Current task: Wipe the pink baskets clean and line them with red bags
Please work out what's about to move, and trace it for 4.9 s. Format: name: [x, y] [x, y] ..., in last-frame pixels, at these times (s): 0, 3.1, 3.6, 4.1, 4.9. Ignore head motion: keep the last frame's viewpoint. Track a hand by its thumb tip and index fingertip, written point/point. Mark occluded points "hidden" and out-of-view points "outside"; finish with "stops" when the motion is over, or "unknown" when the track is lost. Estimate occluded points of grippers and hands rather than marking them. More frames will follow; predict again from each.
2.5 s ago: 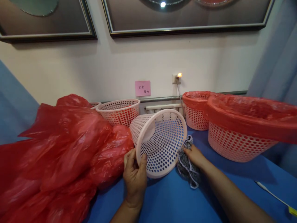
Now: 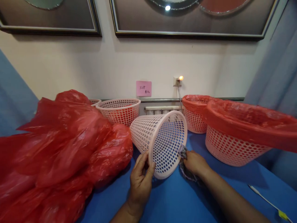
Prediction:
pink perforated plastic basket: [160, 142] [154, 150] [163, 144] [158, 142] [162, 146]
grey speckled cleaning cloth: [185, 164] [163, 123] [146, 194] [176, 158] [192, 146]
left hand: [153, 163]/[150, 151] [128, 151]/[138, 150] [142, 152]/[141, 143] [137, 149]/[134, 141] [141, 151]/[139, 145]
right hand: [183, 158]/[183, 159] [168, 128]/[161, 113] [156, 190]/[145, 188] [186, 159]/[177, 156] [194, 138]/[196, 131]

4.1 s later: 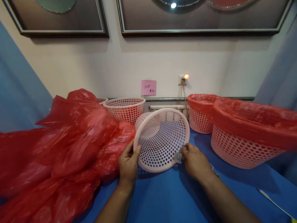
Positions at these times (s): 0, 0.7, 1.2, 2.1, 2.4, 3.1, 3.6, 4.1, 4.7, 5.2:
pink perforated plastic basket: [162, 139] [166, 144] [172, 149] [177, 145] [177, 143] [183, 141] [183, 142] [175, 145] [185, 141] [176, 139]
grey speckled cleaning cloth: [180, 156] [196, 144] [198, 136] [171, 161] [162, 167] [166, 153] [173, 154] [172, 155] [172, 165] [170, 148]
left hand: [141, 145]/[138, 138] [145, 147]/[144, 142] [154, 153]/[155, 145] [148, 151]/[149, 144] [149, 150]/[148, 144] [161, 156]/[153, 147] [165, 161]/[166, 165] [150, 151]/[145, 158] [170, 166]/[172, 166] [153, 154]/[150, 143]
right hand: [190, 158]/[180, 154] [198, 137]/[200, 130] [197, 135]/[206, 121] [181, 162]/[173, 157] [168, 164]/[164, 154] [173, 164]/[167, 150] [180, 159]/[172, 153] [179, 160]/[170, 153] [168, 156]/[164, 146] [174, 157]/[169, 146]

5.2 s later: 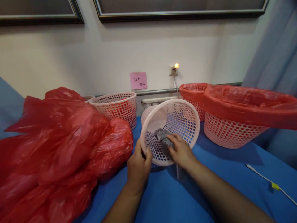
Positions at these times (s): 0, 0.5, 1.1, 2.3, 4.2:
pink perforated plastic basket: [169, 131] [171, 130] [175, 133] hidden [162, 140]
grey speckled cleaning cloth: [165, 141] [164, 148] [171, 142] [171, 154] [163, 145]
left hand: [148, 149]/[144, 138] [158, 151]/[151, 136] [152, 148]/[150, 137] unknown
right hand: [170, 149]/[163, 138] [172, 151]/[165, 142] [177, 147]/[169, 138] [165, 142]/[163, 134] [170, 150]/[162, 147]

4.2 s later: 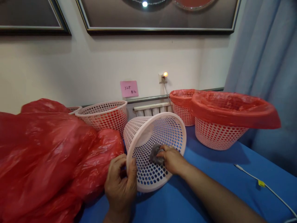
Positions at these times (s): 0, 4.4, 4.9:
pink perforated plastic basket: [155, 149] [162, 149] [163, 149]
left hand: [133, 160]/[132, 161] [139, 162]/[141, 161] [139, 162]/[141, 161]
right hand: [164, 158]/[156, 156] [140, 138]/[140, 133] unknown

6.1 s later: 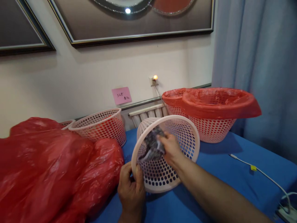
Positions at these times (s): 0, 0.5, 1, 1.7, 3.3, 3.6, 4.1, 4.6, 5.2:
pink perforated plastic basket: [166, 153] [165, 154] [169, 152] [164, 152] [155, 152] [155, 152] [156, 148] [159, 142] [151, 149]
grey speckled cleaning cloth: [153, 144] [151, 156] [175, 134] [179, 133] [175, 132] [167, 144] [152, 174] [137, 163] [178, 146]
left hand: [138, 167]/[138, 164] [136, 167]/[135, 164] [142, 167]/[143, 166] [142, 170]/[145, 178] [134, 168]/[140, 179] [136, 168]/[141, 179] [135, 168]/[141, 178] [141, 170]/[141, 171] [140, 168]/[145, 173]
right hand: [157, 137]/[154, 132] [156, 160]/[150, 158] [181, 132]/[178, 125] [185, 131]/[182, 125] [182, 134]/[177, 129] [175, 152]/[168, 151] [164, 179]/[156, 184] [143, 185]/[130, 189] [180, 144]/[177, 137]

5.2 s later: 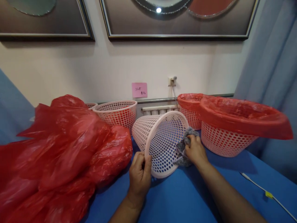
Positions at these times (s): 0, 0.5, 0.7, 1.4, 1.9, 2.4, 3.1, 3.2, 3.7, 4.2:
grey speckled cleaning cloth: [185, 147] [152, 160] [161, 135] [160, 158] [186, 131] [157, 163] [169, 138] [169, 138] [157, 162] [171, 140]
left hand: [150, 156]/[153, 162] [136, 156]/[148, 160] [144, 156]/[149, 162] [148, 157]/[150, 165] [148, 157]/[150, 166] stops
right hand: [188, 147]/[186, 139] [158, 171]/[150, 163] [166, 137]/[160, 128] [166, 165]/[157, 163] [191, 127]/[189, 124] [161, 166]/[154, 158] [170, 154]/[170, 139] [173, 152]/[171, 139] [160, 162]/[153, 150] [178, 150]/[171, 145]

